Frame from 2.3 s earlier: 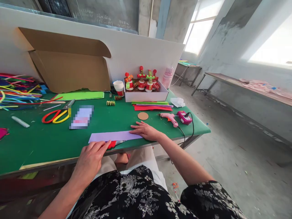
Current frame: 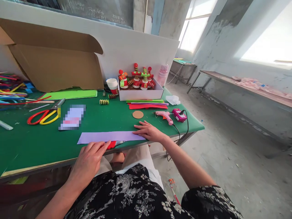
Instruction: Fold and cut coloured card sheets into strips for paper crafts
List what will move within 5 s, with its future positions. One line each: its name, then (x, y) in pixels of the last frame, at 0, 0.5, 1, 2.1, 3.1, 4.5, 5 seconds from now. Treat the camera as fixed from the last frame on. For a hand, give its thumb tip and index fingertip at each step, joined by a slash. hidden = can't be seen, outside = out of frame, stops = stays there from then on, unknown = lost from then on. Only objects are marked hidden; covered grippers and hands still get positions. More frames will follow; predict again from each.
red-handled craft knife: (112, 144) (115, 146) (116, 146) (125, 145) (129, 146) (134, 144) (36, 146)
left hand: (96, 154)/(111, 142) (98, 153)/(113, 142) (101, 154)/(115, 142) (108, 152)/(121, 142) (113, 153)/(126, 142) (119, 150)/(128, 141) (31, 152)/(33, 138)

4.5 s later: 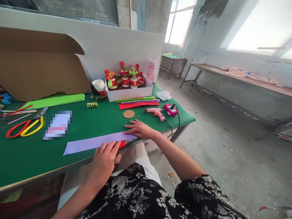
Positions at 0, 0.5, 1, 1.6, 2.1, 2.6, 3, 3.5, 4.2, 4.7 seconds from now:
red-handled craft knife: (122, 144) (15, 160) outside outside stops
purple card strip: (102, 141) (105, 139) (105, 138) (97, 141) (94, 143) (91, 145) (88, 147) (95, 152) (101, 148) (100, 149)
purple card strip: hidden (106, 143) (105, 143) (101, 147) (103, 135) (132, 112) (135, 115) stops
left hand: (111, 151)/(120, 141) (13, 166)/(13, 151) (11, 158)/(17, 150) (63, 146)/(68, 146) unknown
right hand: (130, 133)/(123, 133) (131, 132)/(124, 133) (126, 139)/(122, 126) (117, 146)/(114, 124) (121, 141)/(125, 135) (144, 117)/(143, 113) (113, 138)/(109, 120) (117, 143)/(112, 143) (111, 148)/(107, 144) (127, 139)/(122, 139)

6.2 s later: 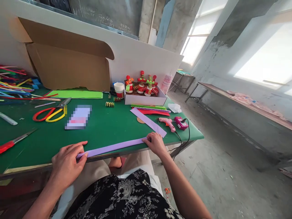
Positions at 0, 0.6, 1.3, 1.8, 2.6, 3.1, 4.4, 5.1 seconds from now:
left hand: (84, 149)/(81, 157) (85, 150)/(82, 157) (80, 153)/(106, 142) (80, 154)/(111, 149) (85, 153)/(108, 151) (77, 157)/(109, 151) (110, 159)/(118, 148) (80, 169)/(96, 150)
right hand: (143, 139)/(147, 143) (143, 139)/(146, 142) (143, 138)/(147, 142) (144, 138)/(147, 142) (101, 177)/(103, 155) (109, 172)/(114, 148) (113, 166)/(115, 146) (117, 160)/(116, 144)

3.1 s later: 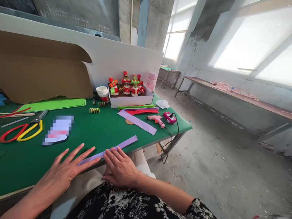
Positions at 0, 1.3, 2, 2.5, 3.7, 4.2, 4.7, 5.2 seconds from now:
purple card strip: (108, 152) (102, 152) (102, 152) (104, 150) (101, 152) (102, 151) (97, 154) (100, 153)
left hand: (62, 172)/(98, 158) (100, 166)/(108, 153) (66, 184)/(83, 161) (95, 170)/(90, 149) (71, 184)/(64, 164) (67, 186)/(64, 165) (65, 184)/(61, 163) (63, 187)/(59, 167)
right hand: (100, 180)/(103, 155) (104, 173)/(104, 152) (109, 166)/(105, 150) (108, 168)/(101, 154) (95, 171)/(102, 142) (59, 202)/(70, 163) (110, 165)/(114, 143) (133, 150)/(137, 135)

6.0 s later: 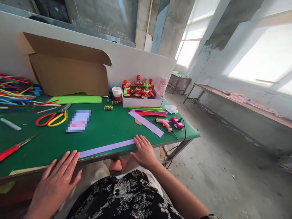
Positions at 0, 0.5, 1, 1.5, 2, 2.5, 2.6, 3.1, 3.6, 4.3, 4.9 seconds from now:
purple card strip: (109, 147) (115, 145) (117, 144) (113, 145) (112, 145) (111, 147) (111, 147) (110, 146) (113, 147) (110, 147) (112, 145)
right hand: (128, 154)/(131, 138) (138, 150)/(135, 138) (136, 148)/(134, 136) (135, 149)/(134, 137) (110, 165)/(116, 139) (113, 158)/(116, 143) (121, 154)/(123, 141) (136, 148)/(140, 135) (99, 165)/(107, 145) (133, 149)/(134, 138) (128, 147)/(135, 132)

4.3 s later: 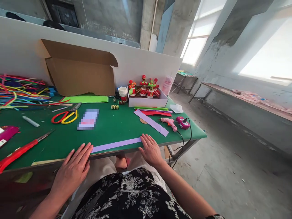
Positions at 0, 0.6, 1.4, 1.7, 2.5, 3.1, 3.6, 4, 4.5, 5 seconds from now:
purple card strip: (117, 144) (119, 143) (117, 144) (118, 144) (120, 144) (118, 144) (116, 139) (111, 130) (121, 122) (121, 122)
purple card strip: (151, 123) (151, 123) (151, 123) (151, 123) (151, 123) (151, 123) (148, 119) (149, 119) (130, 130) (118, 145)
left hand: (89, 160)/(94, 145) (86, 160)/(94, 144) (88, 161)/(93, 144) (88, 160)/(93, 144) (107, 158)/(116, 139) (94, 162)/(101, 145) (87, 147)/(91, 147) (91, 142)/(94, 148) (104, 131)/(108, 130) (115, 153)/(122, 146)
right hand: (139, 147)/(139, 137) (133, 146)/(140, 131) (126, 152)/(130, 137) (141, 147)/(142, 136) (113, 165)/(120, 139) (136, 151)/(138, 136) (154, 128)/(154, 121) (159, 124)/(156, 124) (151, 137)/(144, 130) (131, 150)/(124, 145)

